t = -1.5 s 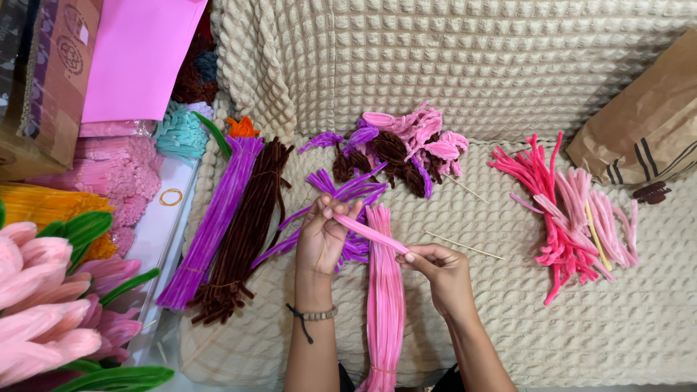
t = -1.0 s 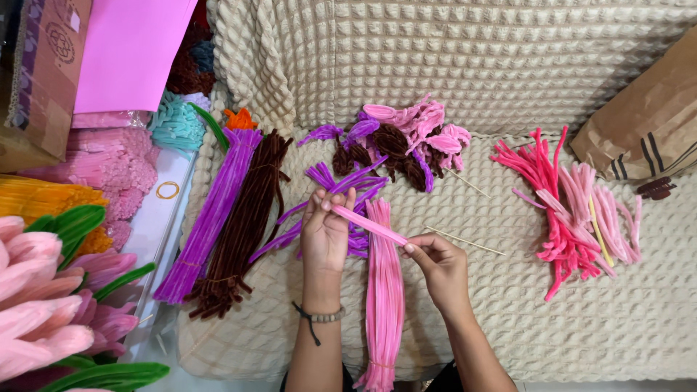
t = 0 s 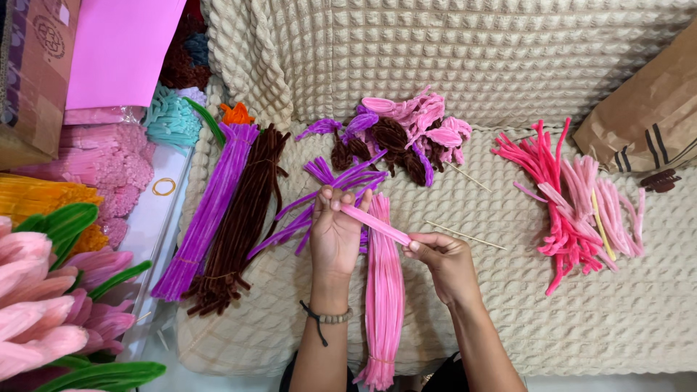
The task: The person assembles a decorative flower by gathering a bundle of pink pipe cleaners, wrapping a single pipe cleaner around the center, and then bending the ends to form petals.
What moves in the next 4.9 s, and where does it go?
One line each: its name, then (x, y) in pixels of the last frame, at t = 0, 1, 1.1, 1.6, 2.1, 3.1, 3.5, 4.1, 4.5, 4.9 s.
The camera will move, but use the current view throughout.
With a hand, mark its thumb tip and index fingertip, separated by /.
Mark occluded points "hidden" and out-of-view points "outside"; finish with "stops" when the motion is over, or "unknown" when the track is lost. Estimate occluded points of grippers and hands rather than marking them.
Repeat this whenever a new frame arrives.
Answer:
small bunch of folded pink pipe cleaners: (375, 223) (384, 201) (376, 206) (357, 221) (346, 241) (393, 236) (410, 238) (387, 239) (387, 238) hidden
left hand: (322, 193)/(330, 195) (381, 200)/(387, 177) (369, 194)/(377, 174) (325, 186)/(356, 180) (324, 184)/(332, 188) (374, 205)/(407, 218) (414, 223)/(435, 230) (343, 205)/(356, 214) (342, 203)/(356, 211) (403, 249)/(399, 232)
right hand: (409, 245)/(411, 235) (401, 241)/(398, 233) (397, 245)/(392, 238) (386, 255)/(380, 251) (376, 268)/(369, 265) (388, 250)/(387, 254) (395, 250)/(393, 253) (390, 248)/(396, 232) (391, 245)/(395, 239) (396, 243)/(399, 236)

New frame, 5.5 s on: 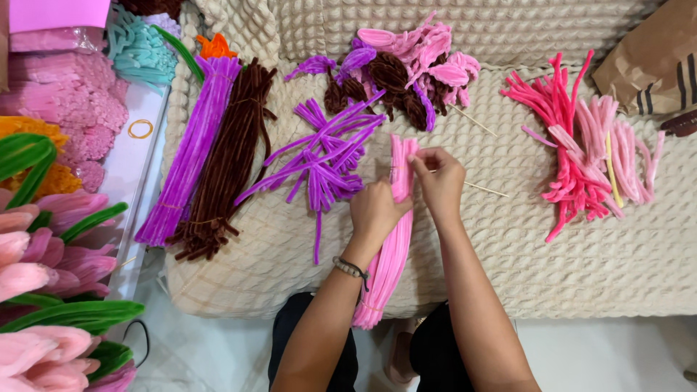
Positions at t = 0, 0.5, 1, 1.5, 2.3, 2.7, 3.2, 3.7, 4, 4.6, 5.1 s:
small bunch of folded pink pipe cleaners: hidden hidden (378, 172) (382, 168) (385, 163) (398, 175) hidden hidden hidden hidden hidden
single pink pipe cleaner: hidden (534, 167) (483, 220) (481, 229) (402, 187) (407, 185) (392, 173) (367, 169) (386, 185) (398, 198) (366, 195)
left hand: (417, 201)/(391, 196) (404, 200)/(381, 197) (369, 149)/(384, 148) (376, 153)/(395, 153) (382, 159)/(396, 155) (400, 165)/(413, 167) (387, 163)/(397, 171) (359, 157)/(368, 167) (388, 182)/(381, 198) (404, 192)/(396, 200) (365, 175)/(364, 188)
right hand: (409, 157)/(414, 153) (657, 179)/(641, 162) (398, 181)/(398, 174) (396, 178)/(397, 173) (398, 185)/(402, 185) (399, 182)/(410, 171) (414, 173)/(415, 165) (441, 157)/(452, 137) (446, 154)/(439, 151) (458, 152)/(441, 142) (426, 158)/(413, 171)

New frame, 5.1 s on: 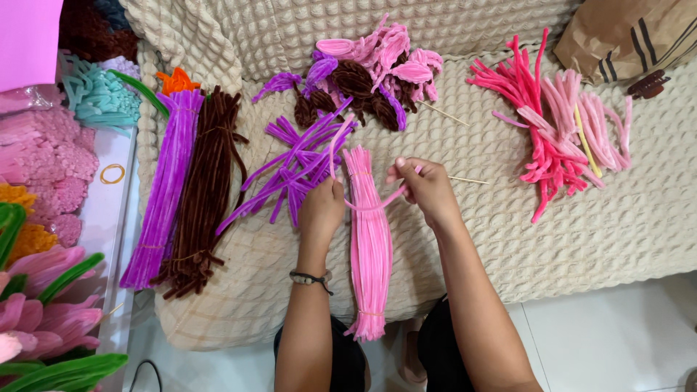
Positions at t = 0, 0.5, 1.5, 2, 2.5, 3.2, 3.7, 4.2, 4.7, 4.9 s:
single pink pipe cleaner: (345, 203) (376, 201) (378, 199) (381, 203) (384, 202) (400, 230) (414, 245) (414, 232) (449, 253) (460, 261)
left hand: (340, 184)/(342, 196) (376, 195)/(369, 200) (379, 198)/(377, 197) (381, 201)/(377, 197) (384, 200)/(383, 200) (381, 241)/(388, 260) (405, 275)/(414, 291) (395, 264)/(406, 268) (386, 267)/(388, 283) (393, 274)/(386, 290)
right hand: (398, 157)/(388, 172) (419, 150)/(414, 141) (431, 139)/(415, 140) (415, 143)/(405, 135) (426, 138)/(410, 139) (442, 159)/(438, 173) (428, 163)/(426, 175) (448, 160)/(436, 170) (390, 292)/(389, 275) (398, 286)/(405, 282)

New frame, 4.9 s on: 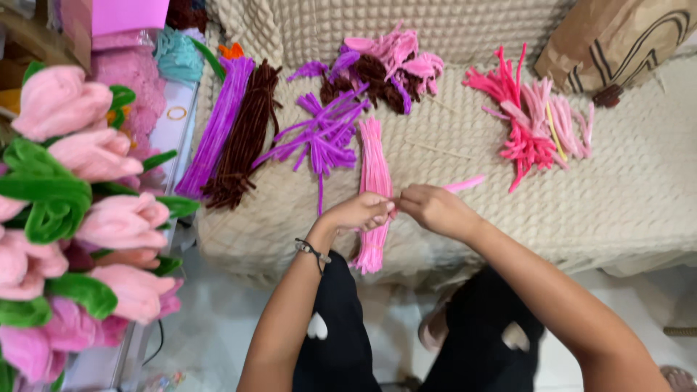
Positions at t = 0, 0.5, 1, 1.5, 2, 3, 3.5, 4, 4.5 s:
small bunch of folded pink pipe cleaners: hidden hidden hidden (372, 160) hidden hidden (380, 119) (384, 120) (387, 121)
single pink pipe cleaner: (449, 189) (442, 126) (451, 123) (447, 118) (450, 116) (387, 83) (396, 88) (400, 96) (398, 93)
left hand: (394, 203)/(388, 214) (387, 148)/(385, 155) (392, 150)/(393, 158) (390, 147)/(384, 151) (401, 151)/(397, 156) (381, 101)/(382, 97) (393, 95)/(397, 96) (393, 101)/(399, 99) (397, 98)/(398, 93)
right hand: (399, 208)/(404, 208) (392, 142)/(401, 148) (398, 143)/(407, 150) (400, 143)/(406, 144) (409, 144)/(416, 147) (445, 20)/outside (390, 96)/(389, 92) (395, 98)/(398, 104) (402, 92)/(401, 90)

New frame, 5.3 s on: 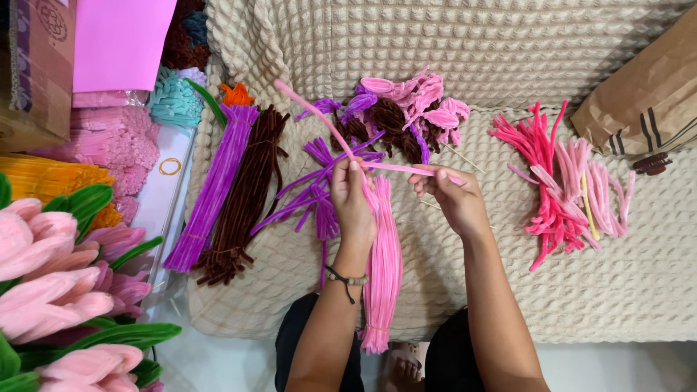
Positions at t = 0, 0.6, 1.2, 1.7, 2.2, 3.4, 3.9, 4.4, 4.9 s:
small bunch of folded pink pipe cleaners: (369, 196) (389, 198) (386, 195) (395, 196) (388, 202) (363, 201) (364, 202) (362, 208) (367, 211)
single pink pipe cleaner: (357, 162) (379, 167) (381, 164) (393, 171) (383, 174) (350, 164) (350, 165) (357, 171) (365, 174)
wooden skewer: (436, 207) (436, 207) (436, 207) (436, 207) (436, 207) (457, 176) (461, 177) (474, 171) (477, 176)
left hand: (354, 166)/(360, 161) (377, 174)/(375, 172) (379, 169)/(379, 160) (394, 170)/(398, 165) (391, 176)/(397, 182) (358, 163)/(365, 156) (355, 163)/(361, 157) (360, 169)/(368, 169) (373, 171)/(378, 163)
right hand: (439, 170)/(416, 165) (476, 159)/(450, 153) (433, 173)/(426, 161) (389, 203)/(387, 213) (400, 211)/(389, 207) (443, 192)/(430, 172) (442, 193)/(434, 173) (451, 189)/(446, 177) (451, 193)/(450, 172)

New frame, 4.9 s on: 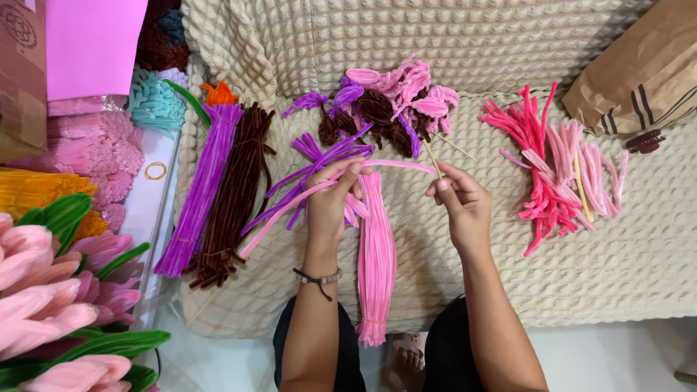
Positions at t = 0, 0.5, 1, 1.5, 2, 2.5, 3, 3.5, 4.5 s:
small bunch of folded pink pipe cleaners: (354, 206) (359, 210) (344, 220) hidden hidden hidden hidden hidden hidden
single pink pipe cleaner: (351, 168) (354, 175) (351, 188) (370, 204) (366, 205) (371, 197) (385, 225) (382, 236) (399, 231)
wooden skewer: (438, 170) (440, 171) (397, 240) (414, 212) (393, 258) (426, 179) (417, 253) (420, 262) (420, 235)
left hand: (358, 165)/(363, 157) (371, 172)/(374, 164) (374, 190)/(376, 188) (395, 201)/(400, 202) (395, 217)/(396, 218) (394, 199)/(398, 199) (382, 237)/(366, 237) (389, 255)/(377, 253) (380, 229)/(389, 230)
right hand: (439, 183)/(437, 161) (443, 180)/(439, 171) (411, 237)/(406, 238) (428, 213)/(421, 214) (412, 249)/(409, 254) (437, 190)/(437, 184) (429, 247)/(426, 252) (433, 255)/(428, 254) (437, 235)/(437, 238)

